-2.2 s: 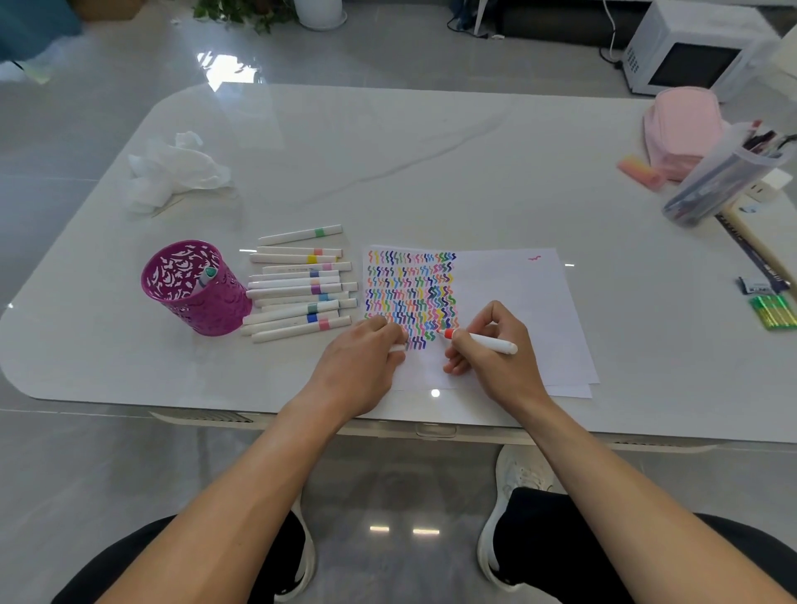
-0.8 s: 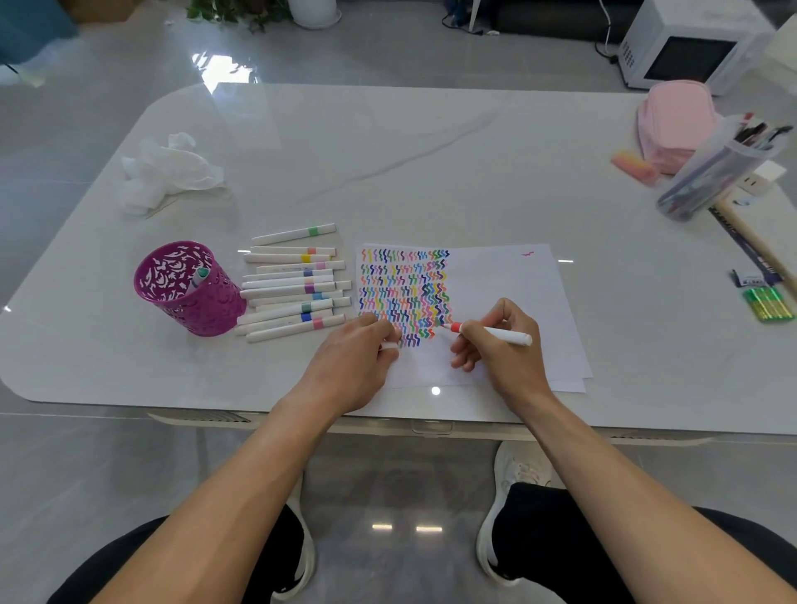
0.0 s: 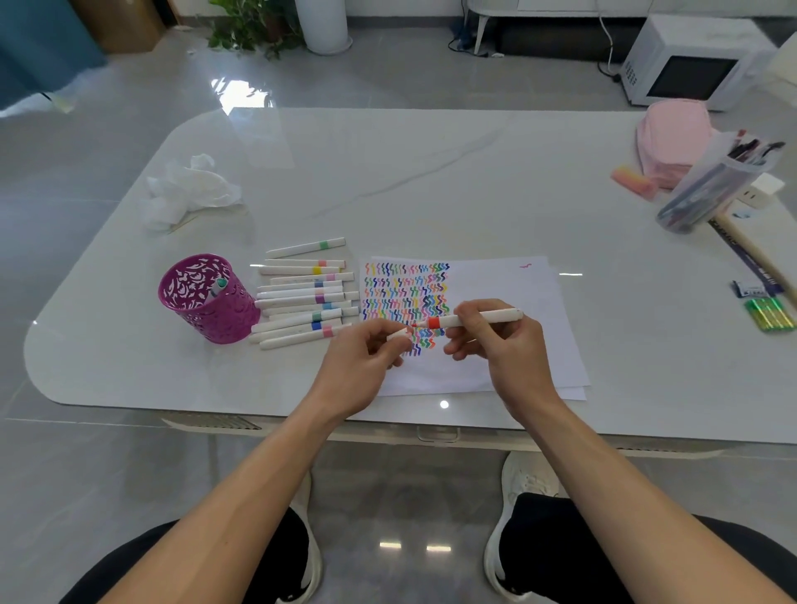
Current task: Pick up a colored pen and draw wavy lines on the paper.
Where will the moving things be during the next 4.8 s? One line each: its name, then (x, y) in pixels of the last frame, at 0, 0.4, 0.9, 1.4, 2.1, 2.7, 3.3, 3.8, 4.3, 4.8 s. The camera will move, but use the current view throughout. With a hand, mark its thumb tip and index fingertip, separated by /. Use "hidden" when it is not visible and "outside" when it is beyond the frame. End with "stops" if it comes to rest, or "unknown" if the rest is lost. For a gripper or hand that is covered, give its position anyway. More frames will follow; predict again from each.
white marker with red band: (471, 319) (467, 324) (453, 334) (426, 308) (220, 248) (215, 283) stops
white marker with pink band: (305, 336) (305, 336) (305, 336) (305, 336) (305, 336) (305, 336) (305, 336) (305, 336) (305, 345) (380, 340)
left hand: (405, 334)/(409, 335) (412, 340)/(414, 334) (409, 343)/(416, 336) (395, 317)/(395, 309) (219, 249)/(214, 225) (215, 290)/(216, 268) (273, 300)/(268, 269) (329, 331)/(334, 315) (338, 340)/(340, 331) (363, 308)/(374, 280)
right hand: (463, 306)/(455, 314) (455, 311)/(449, 320) (444, 324)/(440, 333) (432, 324)/(440, 317) (446, 349)/(450, 334) (446, 349)/(450, 333) (448, 348)/(451, 330) (457, 333)/(462, 320) (461, 337)/(465, 322) (448, 328)/(449, 332)

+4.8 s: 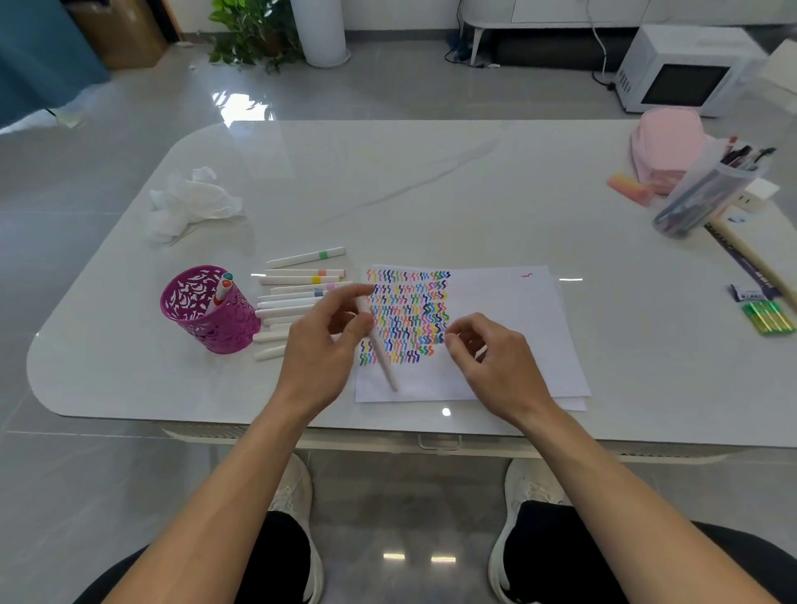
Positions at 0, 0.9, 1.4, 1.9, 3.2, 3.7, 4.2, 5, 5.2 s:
white marker with pink band: (379, 349) (458, 360) (458, 362) (481, 337) (476, 347) (472, 350) (475, 350) (511, 326) (504, 317)
left hand: (363, 316)/(373, 289) (428, 355)/(425, 361) (423, 354)/(423, 361) (398, 334)/(395, 334) (409, 358)/(412, 340) (409, 356)/(412, 339) (407, 355)/(411, 339) (402, 351)/(402, 335) (398, 343)/(396, 332)
right hand: (447, 335)/(448, 339) (428, 365)/(439, 370) (427, 366)/(432, 371) (466, 330)/(464, 326) (447, 344)/(468, 351) (446, 345)/(466, 355) (448, 348)/(469, 357) (484, 320)/(489, 319) (480, 320)/(476, 315)

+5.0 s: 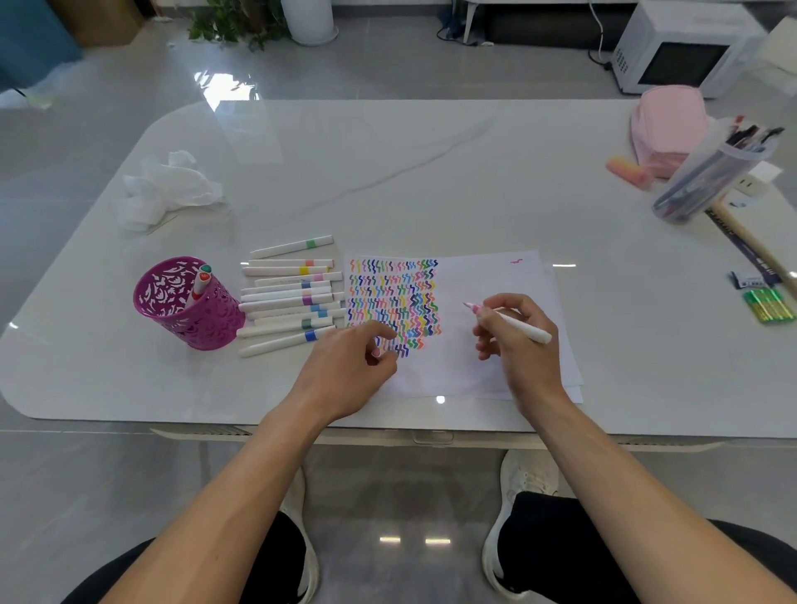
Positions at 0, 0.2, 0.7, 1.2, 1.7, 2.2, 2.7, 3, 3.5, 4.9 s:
white marker with pink band: (511, 323) (502, 311) (474, 331) (455, 330) (454, 327) (436, 316) (250, 262) (150, 270) (161, 303) (190, 294)
left hand: (394, 346)/(394, 328) (390, 337)/(388, 326) (400, 339)/(399, 328) (406, 339)/(412, 341) (401, 338)/(409, 344) (395, 318)/(397, 321) (232, 267)/(230, 256) (130, 271)/(104, 258) (169, 279)/(165, 261) (309, 342)/(312, 324)
right hand: (479, 312)/(485, 311) (476, 312)/(471, 307) (454, 325)/(449, 331) (441, 326)/(436, 332) (441, 325)/(434, 331) (437, 318)/(431, 314) (454, 330)/(453, 336) (447, 338)/(447, 343) stops

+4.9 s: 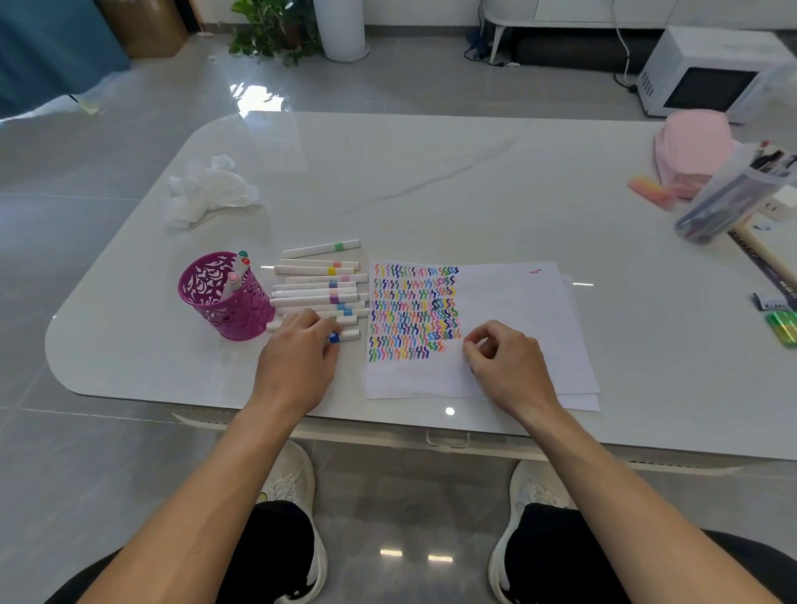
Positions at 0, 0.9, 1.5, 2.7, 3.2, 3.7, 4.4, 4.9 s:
white marker with blue band: (318, 339) (444, 349) (467, 366) (493, 357) (511, 339) (494, 351) stops
left hand: (334, 338)/(338, 321) (421, 329)/(420, 320) (441, 344)/(435, 351) (419, 337)/(417, 331) (426, 348)/(427, 332) (426, 348)/(423, 333) (425, 349)/(422, 335) (420, 343)/(420, 334)
right hand: (468, 341)/(468, 347) (421, 356)/(429, 329) (440, 357)/(433, 366) (494, 333)/(462, 320) (487, 318)/(461, 338) (460, 341)/(476, 350) (457, 342)/(473, 350) (460, 348)/(475, 355)

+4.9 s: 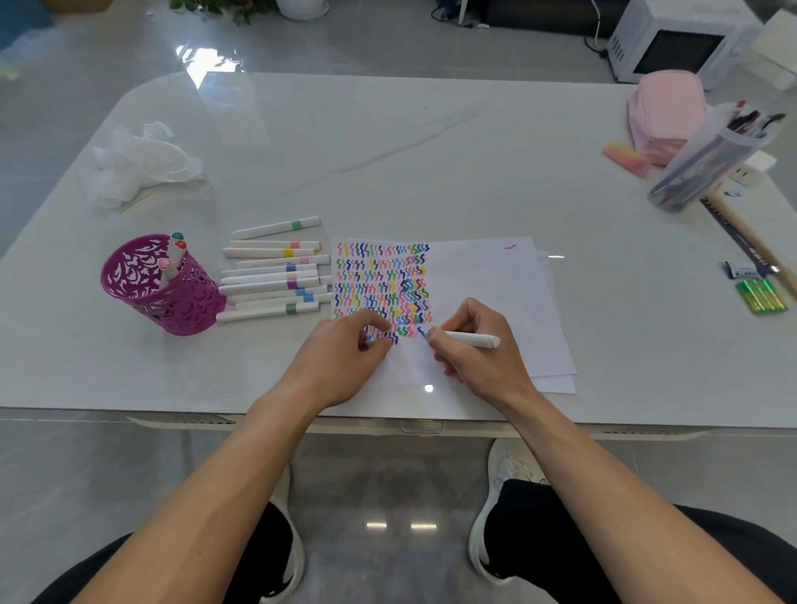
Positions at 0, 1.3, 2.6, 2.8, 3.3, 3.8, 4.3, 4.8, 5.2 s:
white marker with blue band: (463, 338) (470, 316) (456, 325) (455, 320) (347, 294) (137, 247) (132, 266) (165, 274) (165, 274)
left hand: (388, 329)/(388, 319) (390, 321)/(401, 315) (398, 334)/(409, 337) (399, 324)/(409, 327) (335, 264)/(332, 263) (85, 226)/(100, 198) (129, 257)/(132, 230) (184, 284)/(149, 255) (274, 292)/(277, 281)
right hand: (432, 332)/(448, 339) (446, 316)/(446, 315) (434, 328)/(429, 325) (434, 323)/(427, 318) (458, 304)/(457, 309) (444, 323)/(441, 326) stops

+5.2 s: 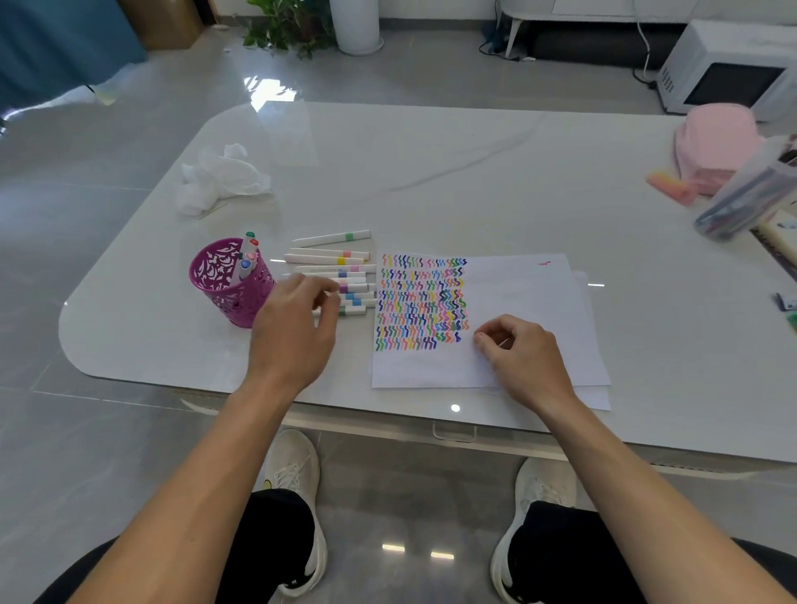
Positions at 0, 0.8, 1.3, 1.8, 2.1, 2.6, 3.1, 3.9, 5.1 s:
white marker with dark green band: (331, 310) (340, 314) (409, 272) (476, 322) (486, 339) (487, 349) (477, 353) (509, 318) (502, 336)
left hand: (331, 292)/(334, 283) (359, 325)/(357, 307) (380, 281)/(379, 274) (425, 309)/(423, 302) (438, 325)/(434, 328) (446, 345)/(450, 353) (438, 345)/(446, 350) (430, 335)/(427, 336) (432, 347)/(428, 338)
right hand: (480, 333)/(477, 338) (482, 334)/(478, 339) (481, 334)/(478, 339) (475, 312)/(469, 329) (445, 352)/(451, 319) (454, 359)/(456, 342) (447, 357)/(458, 362) (484, 331)/(483, 314) (474, 335)/(494, 343)

